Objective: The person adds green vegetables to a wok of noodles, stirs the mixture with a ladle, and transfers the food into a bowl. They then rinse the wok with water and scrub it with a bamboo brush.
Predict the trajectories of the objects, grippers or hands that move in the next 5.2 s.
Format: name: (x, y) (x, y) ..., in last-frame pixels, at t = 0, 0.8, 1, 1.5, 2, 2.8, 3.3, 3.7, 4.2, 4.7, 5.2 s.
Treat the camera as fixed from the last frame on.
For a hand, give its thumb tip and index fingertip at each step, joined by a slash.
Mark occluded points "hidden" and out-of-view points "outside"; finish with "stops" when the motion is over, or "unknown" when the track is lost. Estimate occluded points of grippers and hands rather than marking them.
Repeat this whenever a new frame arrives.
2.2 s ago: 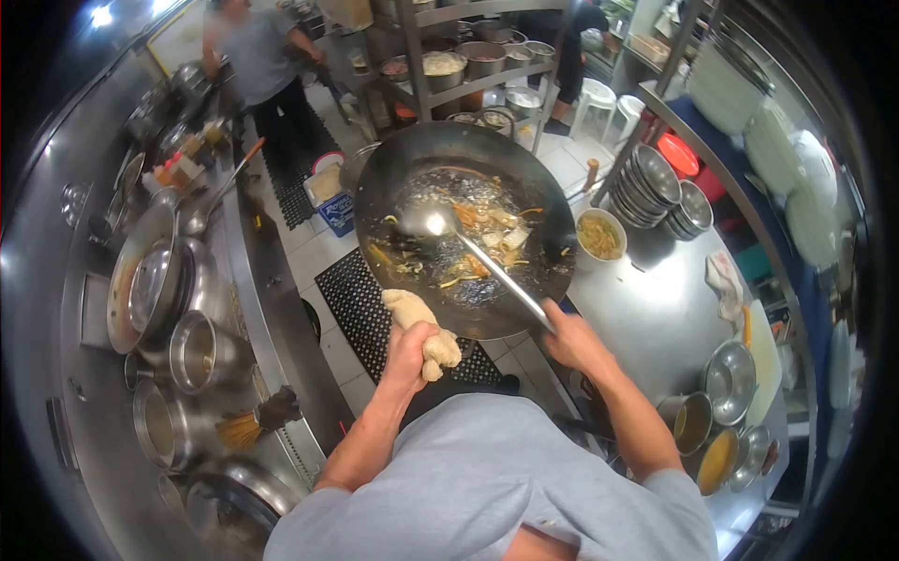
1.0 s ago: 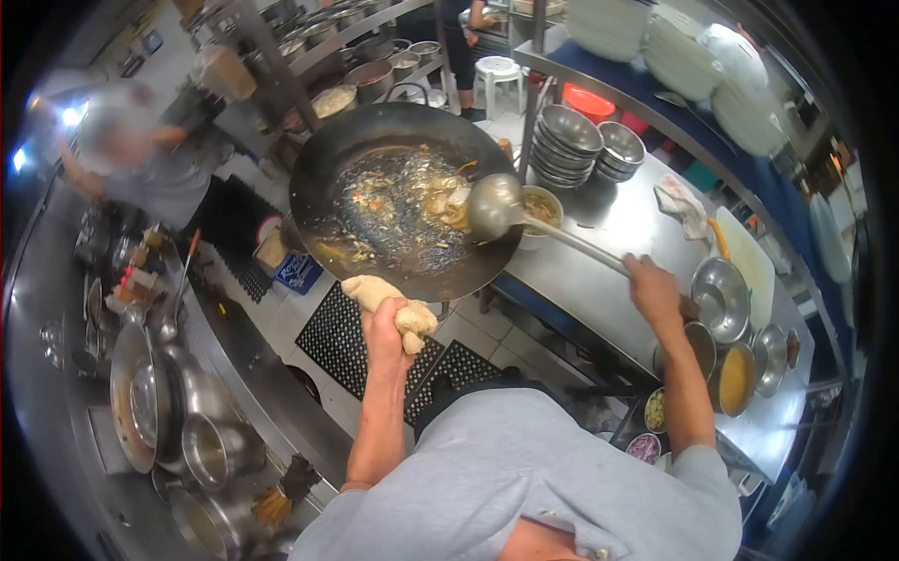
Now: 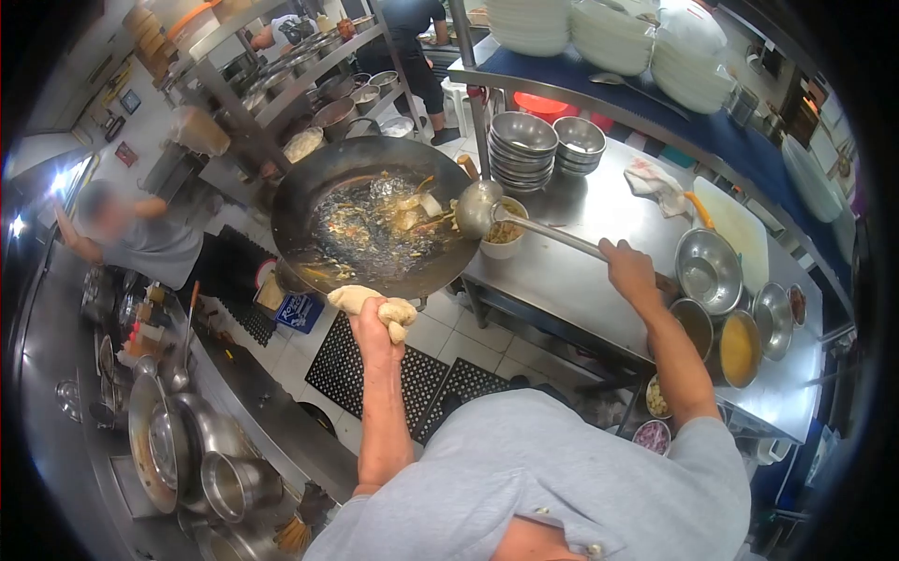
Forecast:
large black wok: (377, 217) (378, 215) (373, 216) (378, 215) (361, 230) (312, 343) (303, 479) outside outside stops
long steel ladle: (545, 230) (533, 229) (569, 232) (543, 232) (581, 245) (329, 350) (298, 334) (240, 524) outside outside outside
beige cloth: (375, 306) (375, 304) (373, 298) (371, 306) (345, 319) (316, 408) (396, 548) outside outside outside outside
left hand: (381, 301)/(371, 292) (383, 297)/(374, 290) (380, 291)/(372, 283) (377, 300)/(373, 294) (346, 309)/(346, 308) (308, 400)/(310, 403) (380, 547)/(378, 537) outside outside outside outside
right hand: (616, 259)/(607, 251) (592, 261)/(585, 252) (630, 267)/(623, 259) (606, 263)/(597, 254) (639, 284)/(631, 274) (412, 391)/(409, 384) (387, 362)/(380, 361) (320, 502)/(297, 505) outside outside outside

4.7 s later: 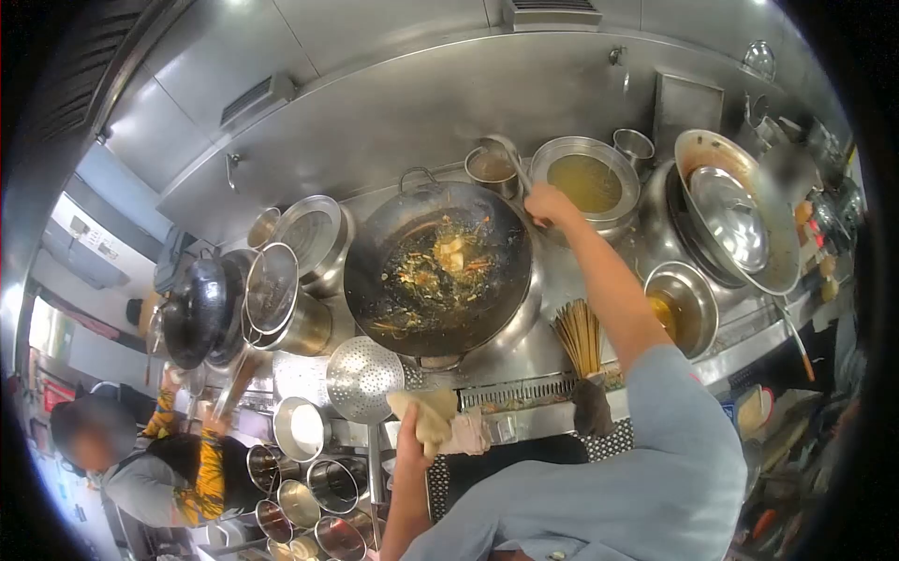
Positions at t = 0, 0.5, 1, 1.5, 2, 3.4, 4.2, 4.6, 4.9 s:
long steel ladle: (520, 171) (546, 168) (627, 225) (630, 213) (623, 167) (606, 185) (617, 218) (571, 261) (541, 306)
beige cloth: (426, 414) (457, 451) (452, 450) (417, 455) (448, 474) (438, 474) (435, 472) (426, 465) (417, 460)
left hand: (409, 406)/(423, 399) (443, 443)/(459, 441) (443, 441)/(459, 438) (405, 447)/(422, 444) (438, 467)/(454, 464) (428, 468)/(444, 464) (425, 466)/(442, 460) (418, 461)/(433, 455) (410, 454)/(426, 448)
right hand: (525, 205)/(524, 198) (578, 179)/(567, 181) (668, 253)/(653, 252) (640, 264)/(641, 250) (633, 219)/(633, 215) (633, 165)/(629, 166) (642, 220)/(632, 218) (628, 337)/(583, 322) (561, 408)/(558, 372)

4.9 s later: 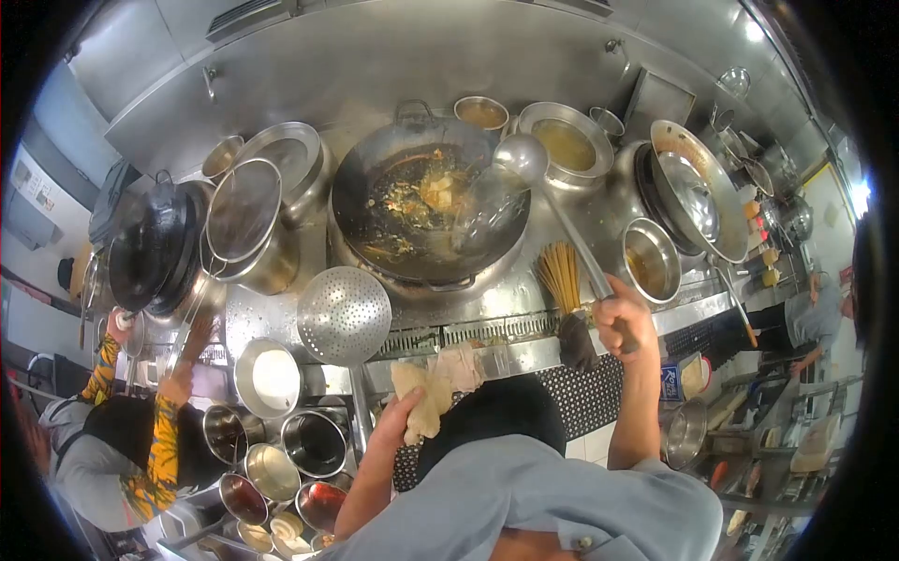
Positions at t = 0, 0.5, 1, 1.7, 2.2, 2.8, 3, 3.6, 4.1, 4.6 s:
long steel ladle: (565, 224) (608, 154) (629, 178) (627, 254) (636, 291) (601, 265) stops
beige cloth: (421, 397) (419, 412) (421, 345) (411, 283) (413, 285) (412, 300) (453, 375) hidden hidden (441, 422)
bamboo wok brush: (567, 304) (567, 304) (567, 304) (567, 304) (567, 304) (572, 299) (572, 299) (596, 272) (611, 236) (409, 209)
left hand: (418, 389)/(426, 385) (409, 401)/(420, 396) (395, 326)/(423, 325) (419, 285)/(418, 280) (418, 272)/(418, 279) (422, 309)/(406, 281) (456, 377)/(445, 336) (488, 420)/(495, 388) (521, 391)/(521, 376) (449, 433)/(437, 418)
right hand: (609, 304)/(591, 279) (599, 179)/(596, 180) (623, 192)/(616, 187) (586, 331)/(599, 286) (595, 339)/(611, 315) (571, 343)/(586, 314) (569, 343)/(584, 313) (603, 321)/(604, 292) (621, 287)/(628, 252) (462, 227)/(438, 204)

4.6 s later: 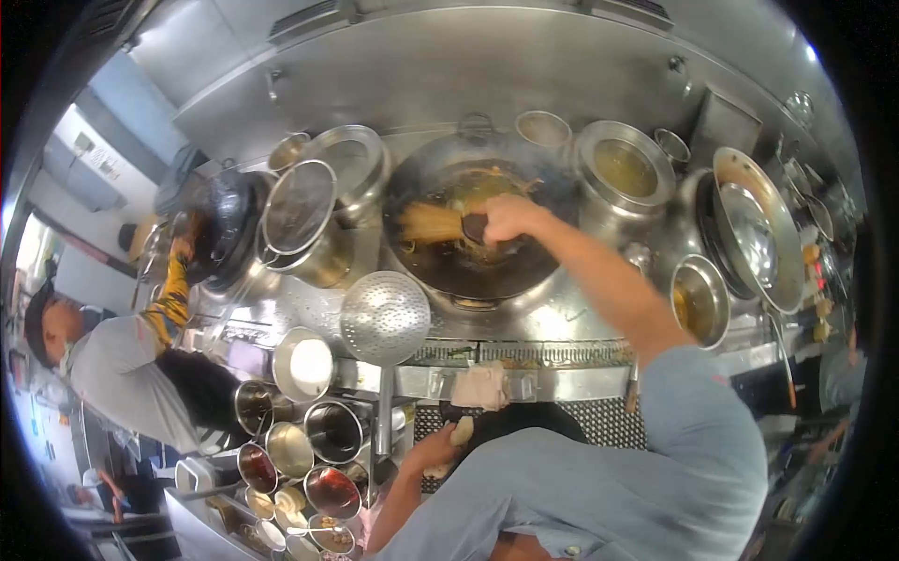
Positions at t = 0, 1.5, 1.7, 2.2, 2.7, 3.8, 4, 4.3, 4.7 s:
large black wok: (480, 215) (480, 215) (480, 215) (480, 215) (480, 214) (471, 227) (470, 216) (494, 191) (529, 211)
beige cloth: (458, 435) (393, 403) (376, 392) (351, 394) (455, 307) (407, 302) (411, 264) (450, 219) (496, 279)
bamboo wok brush: (452, 224) (514, 181) (479, 227) (464, 218) (491, 272) (627, 275) (583, 356) (571, 374) (553, 361)
left hand: (462, 447)/(456, 430) (358, 396)/(387, 387) (340, 387)/(375, 370) (315, 397)/(349, 366) (446, 293)/(463, 295) (419, 305)/(410, 289) (423, 271)/(403, 256) (469, 230)/(430, 207) (501, 316)/(466, 263)
right hand: (499, 249)/(481, 223) (540, 200)/(543, 191) (497, 252)/(498, 237) (484, 239)/(483, 212) (535, 306)/(520, 265) (619, 336)/(636, 301) (583, 390)/(583, 377) (589, 401)/(574, 407) (570, 370)/(558, 376)

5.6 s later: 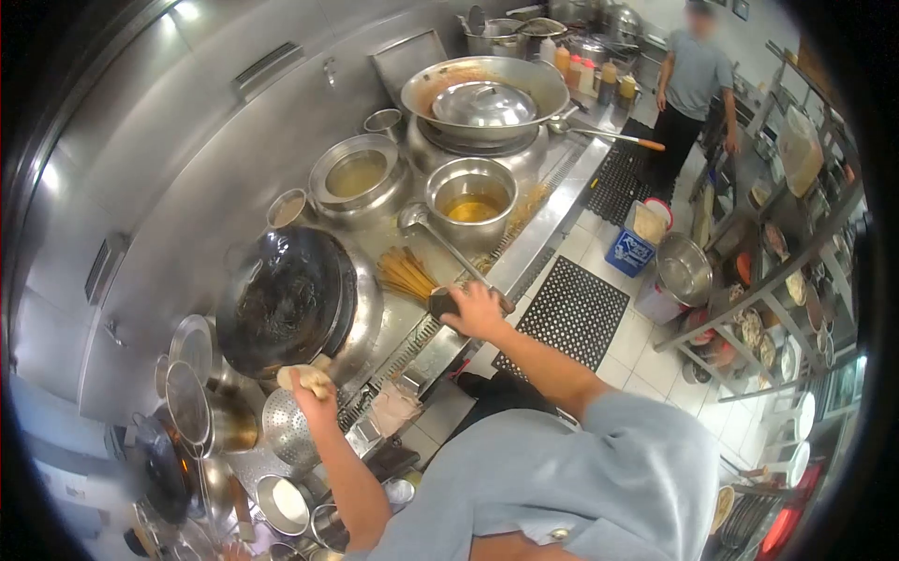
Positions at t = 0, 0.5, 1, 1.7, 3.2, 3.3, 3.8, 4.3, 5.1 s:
long steel ladle: (452, 252) (452, 252) (452, 252) (452, 252) (374, 174) (373, 171) (332, 236) (373, 166) (334, 214)
beige cloth: (308, 380) (403, 404) (407, 311) (402, 403) (395, 403) stops
left hand: (297, 366)/(308, 364) (398, 401)/(367, 399) (396, 309)/(377, 311) (407, 406)/(384, 400) (377, 386)/(356, 378) (341, 380)/(322, 372) (314, 297)/(317, 299) (275, 314)/(272, 309) (313, 330)/(306, 336)
right hand: (449, 318)/(457, 285) (585, 306)/(584, 295) (437, 177)/(431, 170) (500, 376)/(493, 355) (374, 159)/(379, 161) (372, 159)/(375, 161) (356, 238)/(336, 253) (397, 193)/(396, 184) (364, 206)/(368, 210)

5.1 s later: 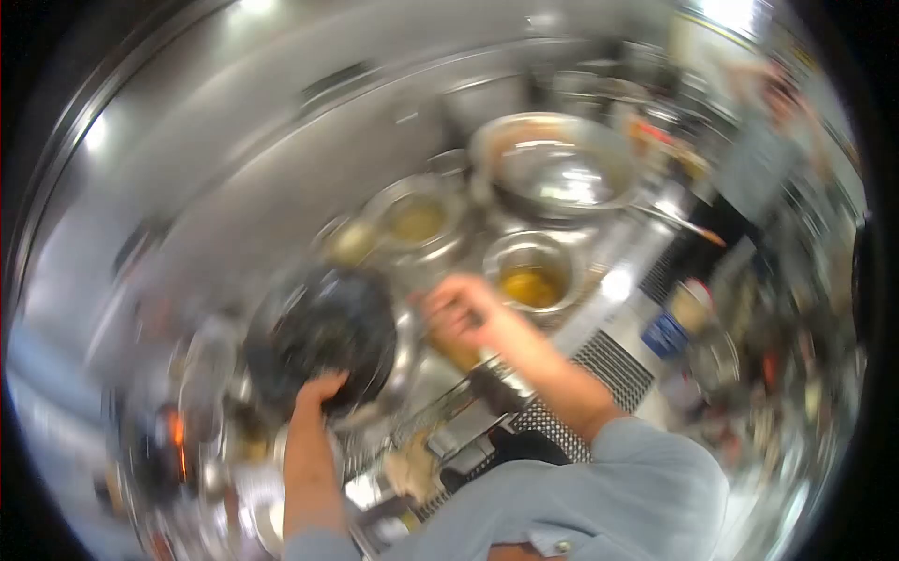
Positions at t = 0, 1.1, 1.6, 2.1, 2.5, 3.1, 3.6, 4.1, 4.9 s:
large black wok: (322, 337) (331, 338) (321, 331) (310, 338) (310, 336) (304, 349) (302, 353) (302, 351) (297, 357)
long steel ladle: (396, 278) (486, 313) (486, 313) (486, 313) (486, 313) (486, 313) (486, 313) (486, 313) hidden
bamboo wok brush: (475, 367) (467, 353) (458, 309) (288, 366) (293, 344) (349, 344) (333, 349) (279, 344) (304, 346)
left hand: (347, 375)/(338, 375) (360, 396)/(355, 398) (346, 404)/(347, 404) (339, 407)/(337, 409) (342, 410)/(339, 409) (360, 403)/(354, 404) (361, 402)/(355, 405) (360, 403)/(354, 405) (357, 410)/(354, 404)
right hand: (436, 293)/(439, 298) (485, 400)/(489, 367) (482, 370)/(488, 331) (309, 379)/(300, 355) (313, 362)/(304, 342) (356, 353)/(338, 334) (348, 348)/(345, 337) (292, 368)/(292, 344) (309, 354)/(313, 344)

